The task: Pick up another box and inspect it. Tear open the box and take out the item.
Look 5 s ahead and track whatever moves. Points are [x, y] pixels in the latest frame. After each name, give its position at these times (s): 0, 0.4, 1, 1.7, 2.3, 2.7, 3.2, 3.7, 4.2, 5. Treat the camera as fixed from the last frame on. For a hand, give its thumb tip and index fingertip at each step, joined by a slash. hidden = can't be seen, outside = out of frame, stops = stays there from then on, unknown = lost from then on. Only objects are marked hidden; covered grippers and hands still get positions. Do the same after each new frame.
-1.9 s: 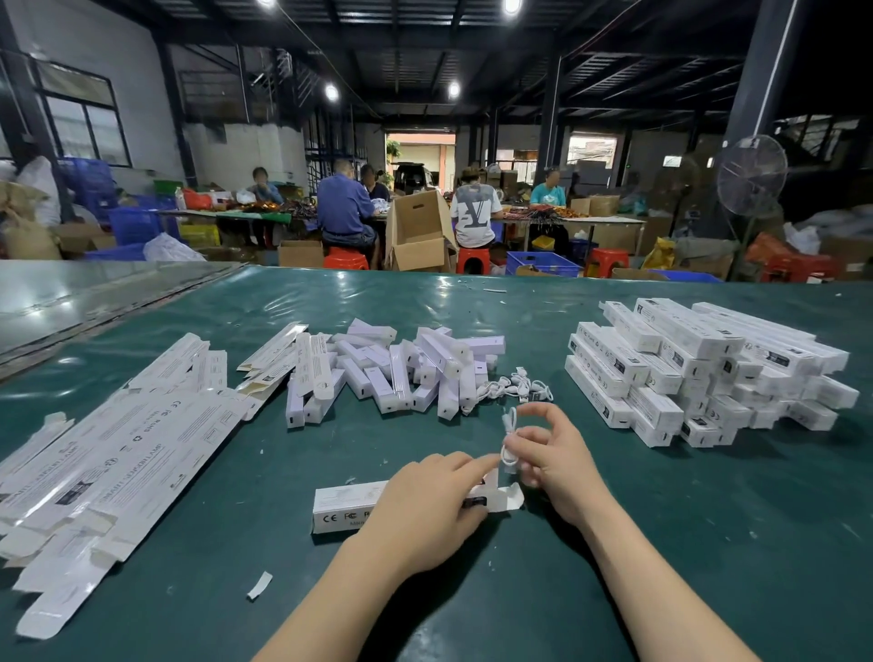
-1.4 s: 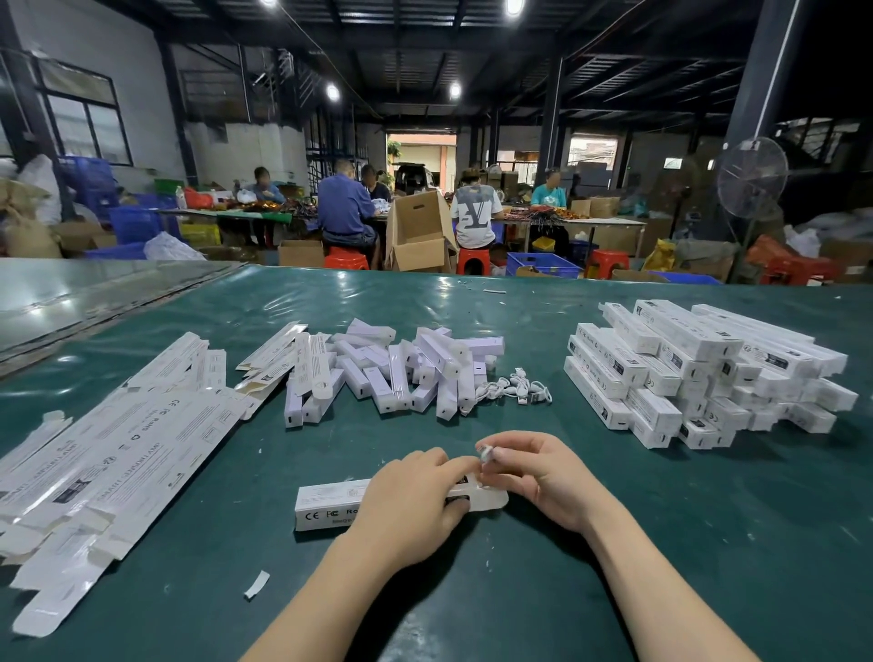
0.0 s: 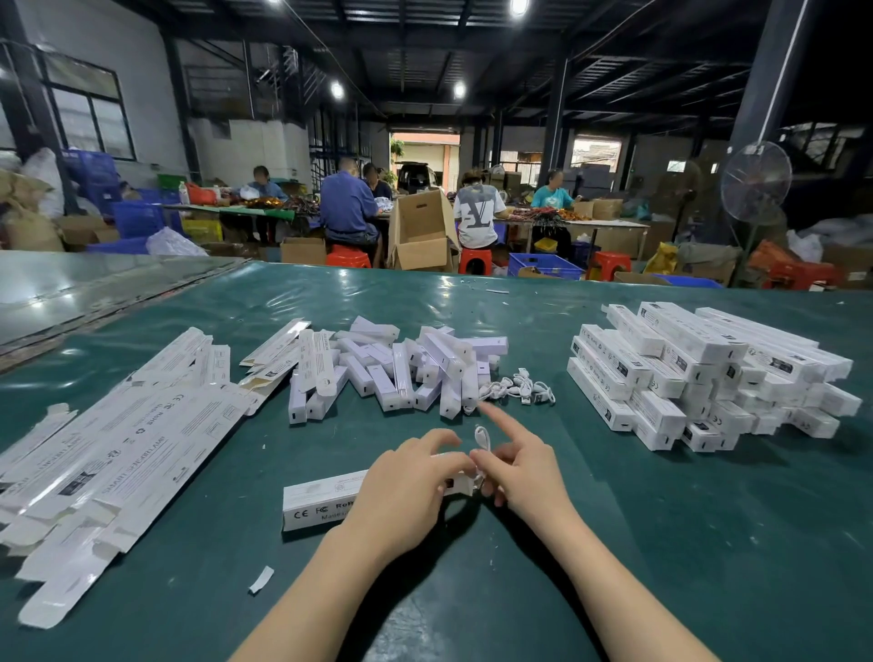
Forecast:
long white product box: [368, 494] [368, 493] [357, 494] [359, 494] [359, 491] [359, 490] [360, 488] [355, 488] [362, 488] [351, 476]
coiled white cable: [482, 453] [478, 474] [467, 469] [473, 467] [455, 468] hidden hidden hidden hidden hidden
left hand: [443, 469]/[480, 460] [433, 475]/[475, 465] [454, 476]/[467, 470] [439, 478]/[462, 471] [439, 474]/[449, 454] [446, 485]/[458, 448] [448, 490]/[461, 450] [448, 489]/[448, 459] [464, 497]/[462, 467] [453, 450]/[445, 454]
right hand: [472, 454]/[467, 406] [467, 455]/[451, 442] [471, 491]/[461, 467] [473, 468]/[485, 454] [457, 471]/[457, 473] [459, 487]/[448, 476] [449, 488]/[450, 478] [440, 473]/[446, 488] [454, 491]/[443, 491] [457, 469]/[452, 451]

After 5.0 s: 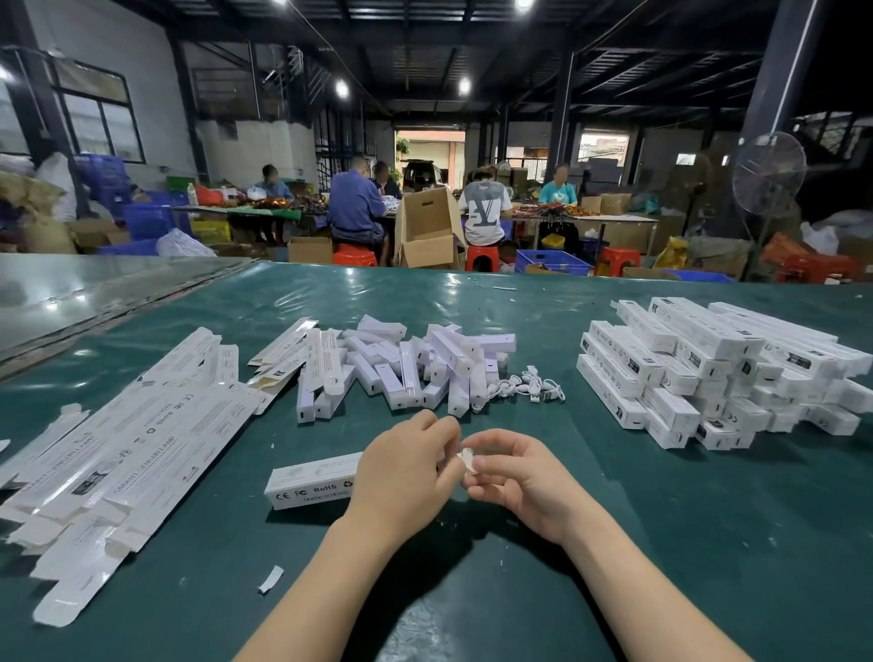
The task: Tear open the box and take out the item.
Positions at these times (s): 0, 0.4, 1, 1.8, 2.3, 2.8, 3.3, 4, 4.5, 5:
long white product box: [357, 476] [354, 478] [359, 478] [337, 456] [348, 469] [351, 474] [371, 493] [647, 332] [631, 335] [631, 335]
long white product box: [184, 464] [184, 464] [184, 464] [184, 464] [184, 464] [184, 464] [184, 464] [184, 464] [184, 464] [208, 474]
left hand: [460, 451]/[453, 454] [455, 463]/[446, 461] [460, 476]/[466, 436] [411, 423]/[399, 382] [426, 441]/[397, 437] [435, 435]/[408, 433] [425, 489]/[423, 452] [454, 471]/[451, 441] [454, 476]/[452, 453] [250, 466]/[219, 448]
right hand: [465, 469]/[460, 452] [444, 463]/[445, 458] [445, 472]/[453, 466] [425, 467]/[410, 415] [436, 451]/[428, 423] [413, 458]/[425, 393] [443, 474]/[432, 446] [640, 350]/[649, 337] [555, 413]/[552, 395] [494, 463]/[479, 462]

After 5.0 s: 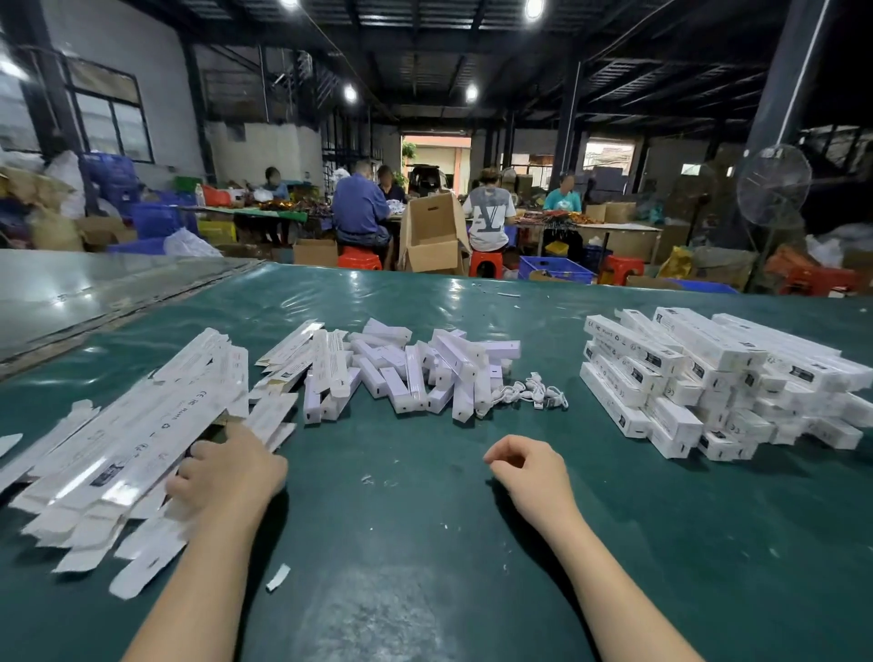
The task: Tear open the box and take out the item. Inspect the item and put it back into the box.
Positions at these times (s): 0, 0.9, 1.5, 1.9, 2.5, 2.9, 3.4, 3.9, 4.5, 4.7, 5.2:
long white product box: [218, 471] [516, 437] [523, 430] [528, 429] [532, 431] [537, 430] [541, 429] [543, 373] [500, 395] [482, 404] [484, 410]
pale purple bar lamp: [462, 399] [462, 399] [462, 399] [462, 399] [462, 399] [462, 399] [462, 399] [467, 397] [380, 367] [372, 365] [385, 370]
long white product box: [177, 541] [260, 487] stops
left hand: [258, 464]/[227, 446] [473, 484]/[467, 462] [427, 418]/[437, 415] [431, 419]/[440, 415] [420, 410]/[414, 405] [427, 414]/[432, 415] [428, 401]/[445, 409] [470, 427]/[470, 390] [355, 377]/[352, 381] [343, 371]/[332, 373] [361, 377]/[362, 361]
right hand: [499, 468]/[484, 466] [469, 436]/[472, 438] [489, 439]/[495, 418] [499, 432]/[492, 408] [487, 447]/[485, 410] [492, 453]/[483, 412] [489, 446]/[489, 407] [513, 404]/[534, 413] [506, 416]/[521, 395] [492, 424]/[500, 417] [488, 432]/[486, 426]

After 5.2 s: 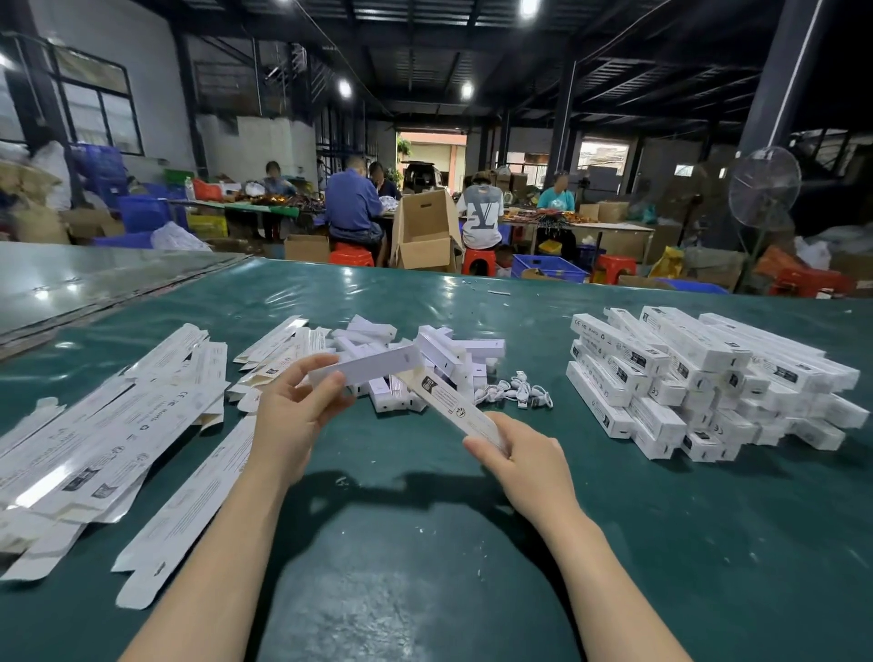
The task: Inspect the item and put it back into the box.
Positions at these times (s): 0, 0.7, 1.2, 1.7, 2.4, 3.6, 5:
long white product box: [460, 410] [442, 435] [462, 411] [446, 405] [423, 483] [386, 506] [354, 485]
pale purple bar lamp: [363, 367] [339, 400] [366, 369] hidden hidden hidden hidden
bunch of white cables: [518, 393] [518, 393] [518, 393] [518, 393] [507, 388] [515, 448] [545, 452]
coiled white cable: hidden hidden hidden hidden hidden [476, 473] [443, 438]
left hand: [337, 375]/[337, 358] [319, 392]/[327, 384] [347, 373]/[327, 359] [404, 357]/[409, 372] [412, 427]/[408, 424] [438, 460]/[453, 407] [441, 442]/[452, 440]
right hand: [467, 432]/[466, 425] [453, 449]/[452, 417] [462, 440]/[460, 408] [448, 434]/[456, 399] [497, 397]/[530, 375] [487, 450]/[503, 428] [443, 442]/[437, 423]

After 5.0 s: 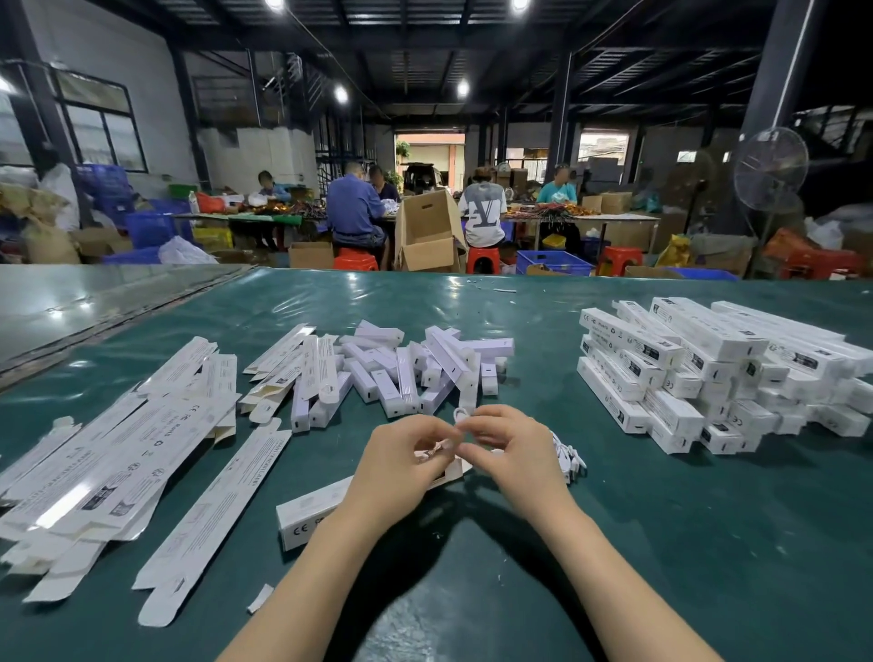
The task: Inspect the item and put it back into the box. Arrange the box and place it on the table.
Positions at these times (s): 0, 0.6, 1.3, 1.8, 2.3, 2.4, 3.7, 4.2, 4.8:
long white product box: [368, 494] [368, 496] [366, 499] [366, 498] [365, 499] [363, 497] [365, 495] [366, 491] [373, 472]
coiled white cable: [456, 442] [459, 439] [477, 448] [471, 468] [463, 468] [459, 466] hidden hidden hidden
left hand: [454, 447]/[465, 444] [458, 443]/[454, 432] [420, 472]/[466, 465] [423, 481]/[467, 466] [441, 488]/[450, 441] [441, 486]/[450, 443] [449, 483]/[455, 456] [446, 488]/[460, 458] [459, 461]/[458, 431]
right hand: [455, 447]/[449, 428] [449, 445]/[459, 444] [465, 455]/[475, 444] [459, 468]/[452, 464] [458, 479]/[460, 470] [459, 482]/[464, 476] [453, 477]/[446, 473] [459, 477]/[456, 476] [453, 448]/[468, 458]

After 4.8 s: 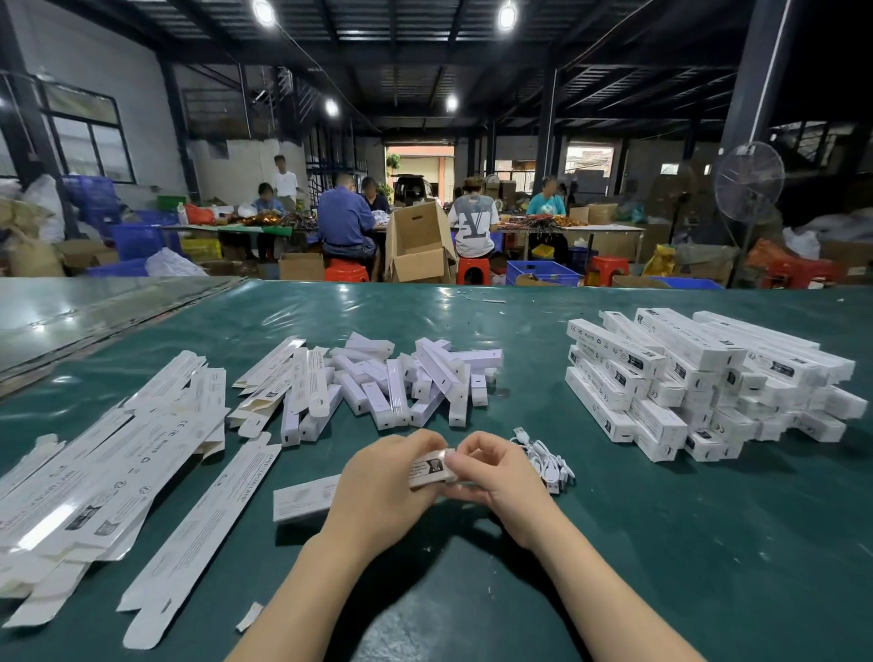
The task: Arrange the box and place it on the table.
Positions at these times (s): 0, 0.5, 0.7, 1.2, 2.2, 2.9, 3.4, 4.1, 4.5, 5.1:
long white product box: [363, 486] [351, 465] [343, 465] [361, 482] [642, 335] stops
long white product box: [205, 530] [205, 530] [205, 530] [205, 530] [205, 530] [301, 511] [476, 470] [506, 453] [509, 452] [514, 442]
pale purple bar lamp: [291, 419] [291, 419] [291, 419] [291, 419] [291, 419] [302, 410] [311, 418] stops
left hand: [449, 473]/[447, 443] [415, 446]/[403, 403] [408, 441]/[399, 403] [428, 476]/[425, 390] [383, 440]/[391, 426] [325, 443]/[322, 415] [475, 499]/[479, 464] [480, 495]/[471, 483] [481, 495]/[476, 469] [438, 464]/[444, 445]
right hand: [442, 460]/[457, 469] [424, 480]/[413, 414] [395, 506]/[409, 401] [441, 475]/[420, 428] [591, 397]/[587, 371] [458, 469]/[440, 473] [482, 417]/[470, 448] [490, 421]/[491, 432] [488, 422]/[497, 435] [526, 409]/[512, 426]

